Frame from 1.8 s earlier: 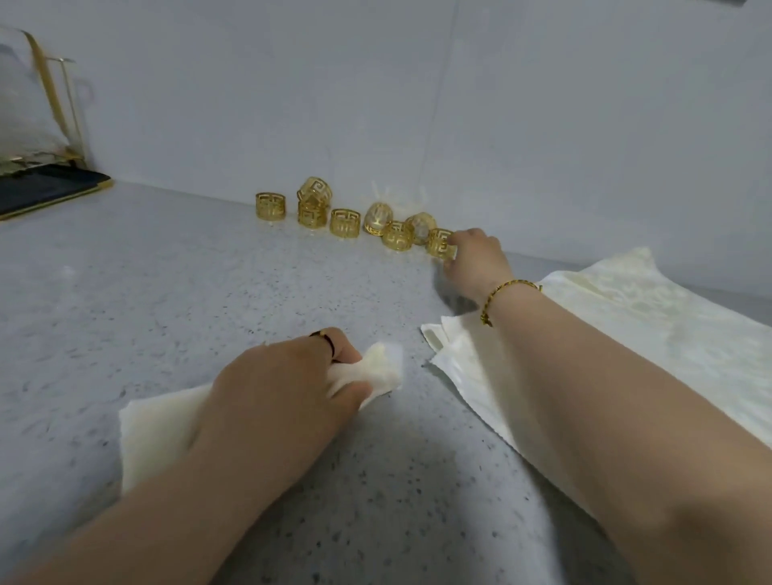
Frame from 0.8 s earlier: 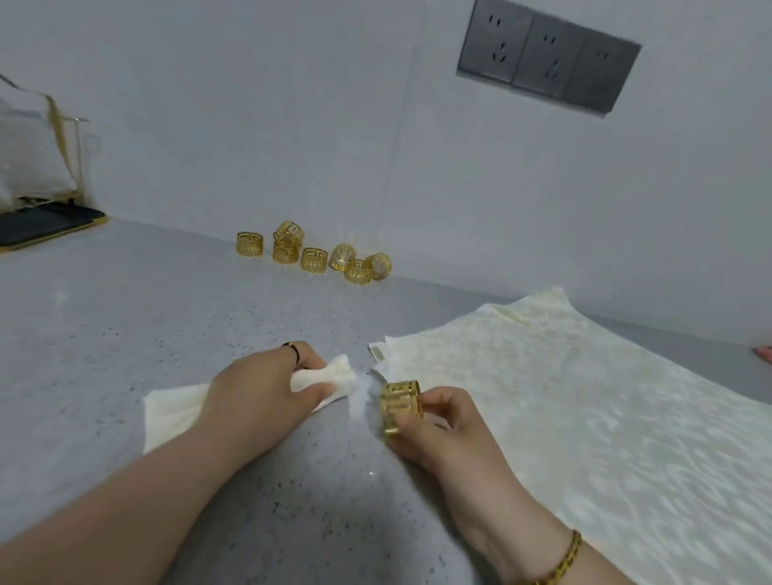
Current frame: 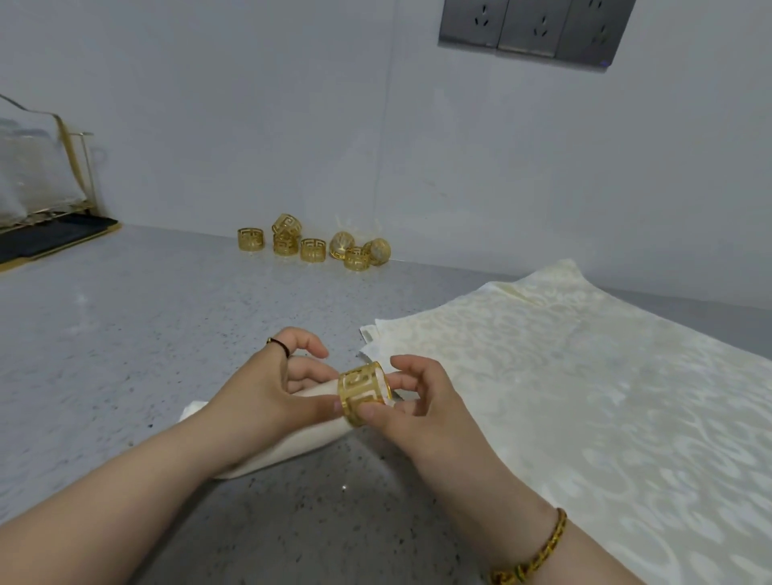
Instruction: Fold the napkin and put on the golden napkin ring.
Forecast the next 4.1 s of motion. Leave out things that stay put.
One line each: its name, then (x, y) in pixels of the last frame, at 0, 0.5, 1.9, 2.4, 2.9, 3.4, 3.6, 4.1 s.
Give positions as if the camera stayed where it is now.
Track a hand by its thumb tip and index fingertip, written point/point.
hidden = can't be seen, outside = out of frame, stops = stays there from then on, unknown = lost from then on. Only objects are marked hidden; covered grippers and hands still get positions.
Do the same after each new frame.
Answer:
cream patterned napkin: (296, 428) (288, 432) (321, 420) (321, 426) (325, 427) (173, 501) outside outside
golden napkin ring: (364, 393) (354, 406) (299, 416) (314, 421) (322, 420) (238, 463) (92, 477) outside
left hand: (355, 434)/(332, 357) (368, 418)/(337, 358) (328, 454)/(350, 374) (347, 456)/(363, 348) (304, 452)/(322, 349) (174, 518)/(239, 401) (28, 521)/(133, 411) outside
right hand: (357, 400)/(387, 351) (370, 379)/(360, 385) (404, 390)/(413, 400) (395, 372)/(409, 378) (365, 432)/(365, 371) (295, 470)/(294, 418) (185, 459)/(194, 356) (32, 398)/(74, 340)

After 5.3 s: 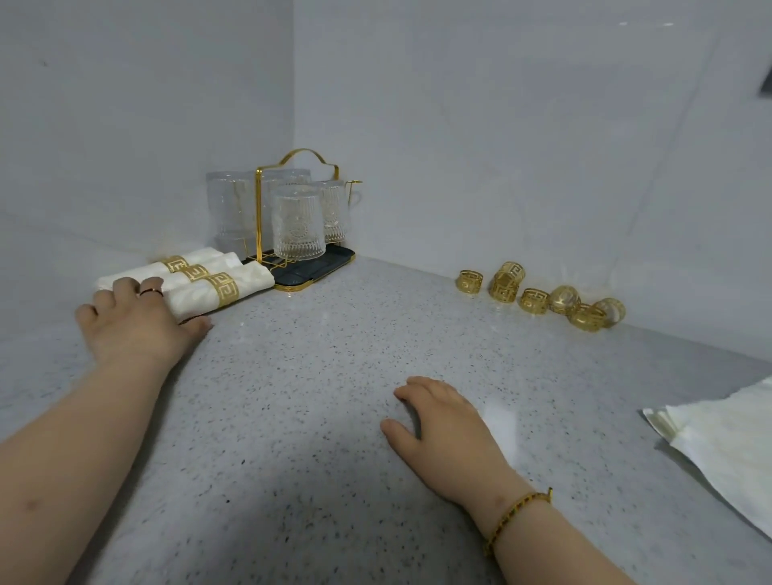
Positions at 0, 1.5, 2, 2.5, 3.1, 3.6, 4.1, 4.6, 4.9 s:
cream patterned napkin: (217, 292) (232, 276) stops
cream patterned napkin: (730, 446) outside outside outside (744, 584) (680, 533) (637, 512) (603, 506) (592, 504)
left hand: (208, 315)/(148, 286) (746, 579)/(712, 487) outside (596, 504)/(593, 490) outside (526, 534)/(502, 548) (530, 460)/(542, 425) (516, 413)/(492, 384) (500, 416)/(471, 380)
right hand: (376, 409)/(385, 371) outside outside outside unknown

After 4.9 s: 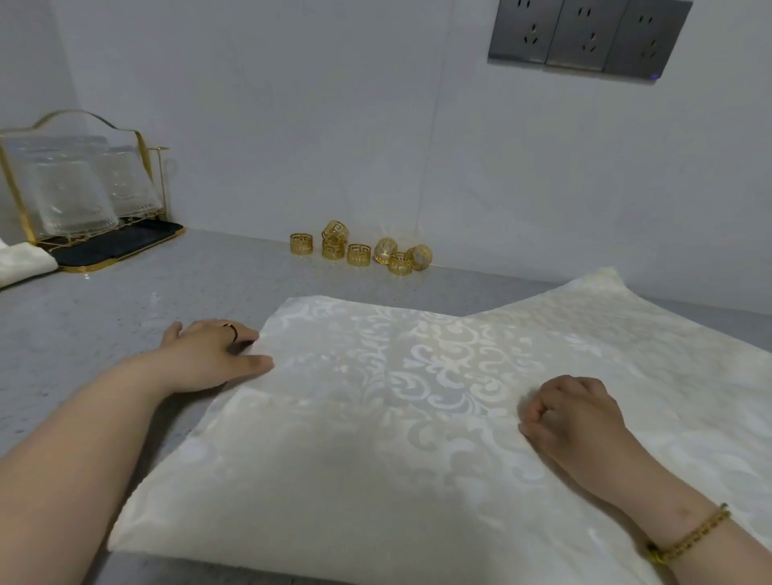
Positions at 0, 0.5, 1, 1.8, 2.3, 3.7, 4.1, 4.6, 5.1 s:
cream patterned napkin: (404, 416) (427, 410) (431, 416) (410, 398) (413, 396) (474, 448) (482, 451) (462, 455) (469, 461)
left hand: (275, 353)/(262, 328) (402, 461)/(383, 379) (465, 534)/(431, 416) (434, 482)/(409, 383) (429, 476)/(406, 391) (409, 458)/(364, 391) (318, 453)/(360, 421) (133, 506)/(202, 480) (436, 390)/(418, 346)
right hand: (508, 409)/(525, 422) (503, 374)/(512, 386) (501, 373)/(510, 393) (481, 317)/(476, 303) (478, 311)/(469, 297) (554, 458)/(577, 475) (554, 479)/(581, 497) (563, 503)/(585, 527) (568, 514)/(587, 537)

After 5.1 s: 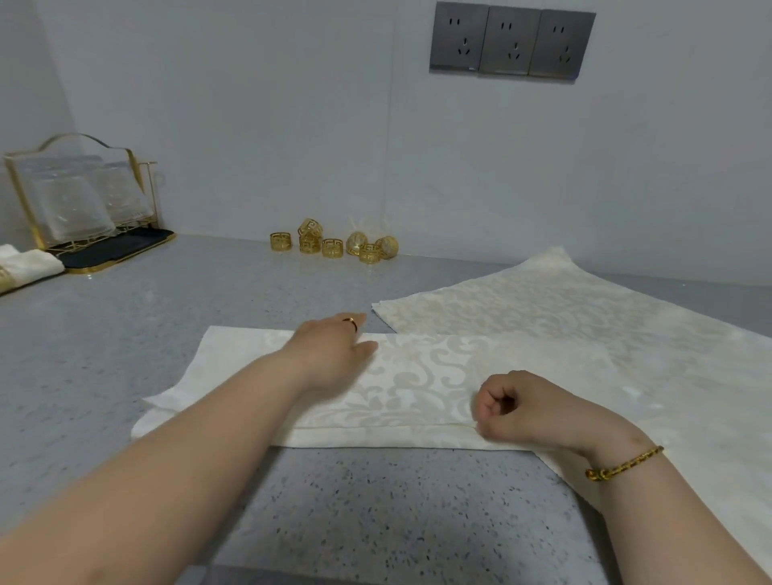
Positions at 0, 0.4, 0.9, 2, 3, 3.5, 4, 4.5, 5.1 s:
cream patterned napkin: (398, 388) (405, 391) (396, 395) (398, 393) (379, 392) (297, 445) (405, 423) (464, 441) (451, 432)
left hand: (376, 340)/(367, 311) (386, 372)/(362, 336) (353, 369)/(337, 336) (231, 341)/(217, 320) (176, 400)/(131, 419) (118, 277)/(127, 268) (460, 314)/(479, 336) (409, 540)/(429, 401) (416, 546)/(437, 417)
right hand: (474, 423)/(479, 431) (460, 366)/(458, 373) (432, 360)/(450, 336) (324, 435)/(314, 429) (325, 420)/(308, 393) (230, 365)/(224, 354) (442, 313)/(421, 328) (545, 398)/(588, 413) (537, 410)/(547, 395)

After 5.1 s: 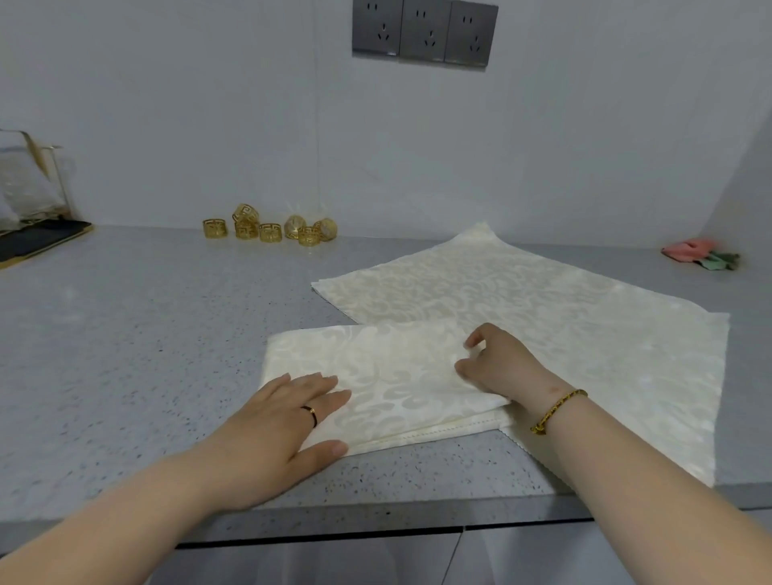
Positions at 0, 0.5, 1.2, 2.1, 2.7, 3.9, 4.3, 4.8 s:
cream patterned napkin: (380, 382) (375, 376) (277, 355) (273, 362) (268, 374) (280, 362) (280, 363) (282, 346)
left hand: (340, 459)/(366, 371) (301, 411)/(307, 423) (187, 333)/(224, 318) (213, 415)/(237, 442) (206, 427)/(218, 449) (222, 398)/(225, 414) (225, 428)/(225, 417) (228, 357)/(239, 360)
right hand: (455, 359)/(463, 346) (462, 337)/(455, 331) (331, 402)/(317, 380) (342, 404)/(317, 389) (342, 432)/(331, 421) (354, 394)/(344, 362) (338, 421)/(322, 385) (339, 342)/(329, 342)

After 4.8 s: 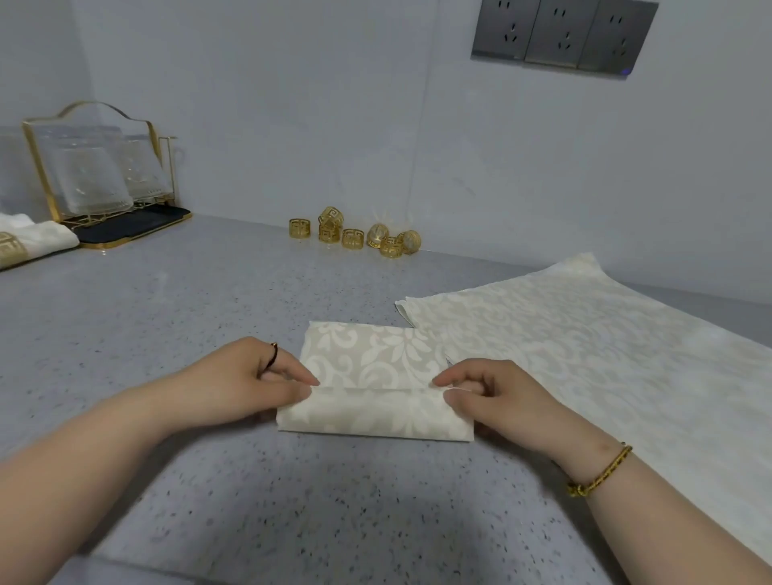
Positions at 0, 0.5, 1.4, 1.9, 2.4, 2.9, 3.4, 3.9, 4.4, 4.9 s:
cream patterned napkin: (374, 382) (376, 381) (363, 373) (366, 377) (370, 375) (362, 369) (378, 397) (380, 396) (384, 396) (389, 400)
left hand: (313, 385)/(327, 393) (320, 378)/(319, 376) (318, 440)/(341, 393) (312, 414)/(347, 384) (322, 359)/(316, 356) (314, 395)/(316, 388) (322, 389)/(346, 345) (333, 355)/(338, 343) (360, 401)/(358, 385) (355, 398)/(372, 379)
right hand: (437, 388)/(428, 388) (428, 393)/(433, 389) (429, 406)/(411, 391) (426, 407)/(425, 379) (428, 371)/(437, 355) (415, 407)/(408, 363) (445, 383)/(442, 381) (439, 366)/(445, 383) (423, 419)/(414, 385) (422, 391)/(422, 384)

